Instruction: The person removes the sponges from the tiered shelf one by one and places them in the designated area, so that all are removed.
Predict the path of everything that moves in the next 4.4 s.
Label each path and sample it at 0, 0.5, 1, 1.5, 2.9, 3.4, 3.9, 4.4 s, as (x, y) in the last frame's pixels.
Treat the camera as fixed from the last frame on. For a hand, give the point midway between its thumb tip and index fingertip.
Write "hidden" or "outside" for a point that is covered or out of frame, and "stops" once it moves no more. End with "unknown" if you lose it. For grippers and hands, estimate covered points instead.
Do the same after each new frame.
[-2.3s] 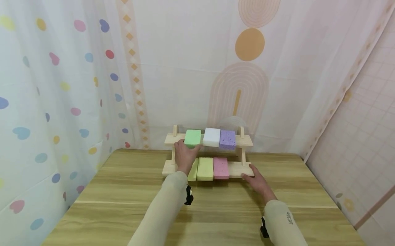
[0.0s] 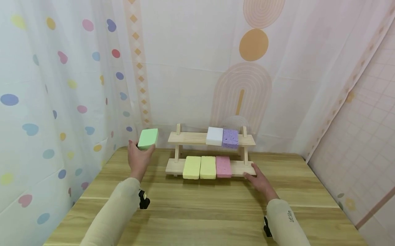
green sponge: (148, 138) (148, 147) (152, 154) (152, 159) (153, 163) (151, 165) stops
left hand: (139, 143) (140, 152) (143, 158) (142, 163) (140, 161) (143, 152) (156, 144) (173, 138)

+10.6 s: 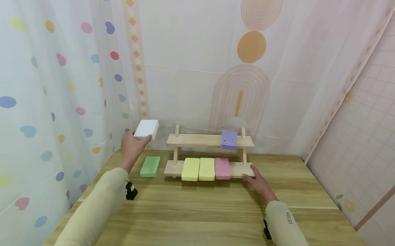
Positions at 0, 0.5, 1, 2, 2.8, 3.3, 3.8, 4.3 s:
white sponge: (146, 129) (136, 139) (132, 148) (130, 160) (132, 163) stops
left hand: (137, 133) (126, 142) (123, 152) (121, 164) (122, 167) (121, 169) (119, 166) (122, 155)

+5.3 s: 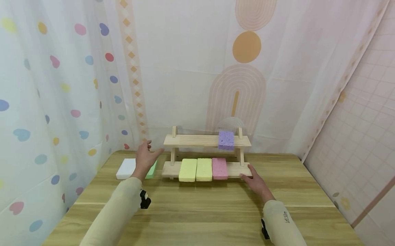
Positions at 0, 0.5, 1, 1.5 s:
left hand: (149, 144) (164, 140) (185, 139) (200, 139)

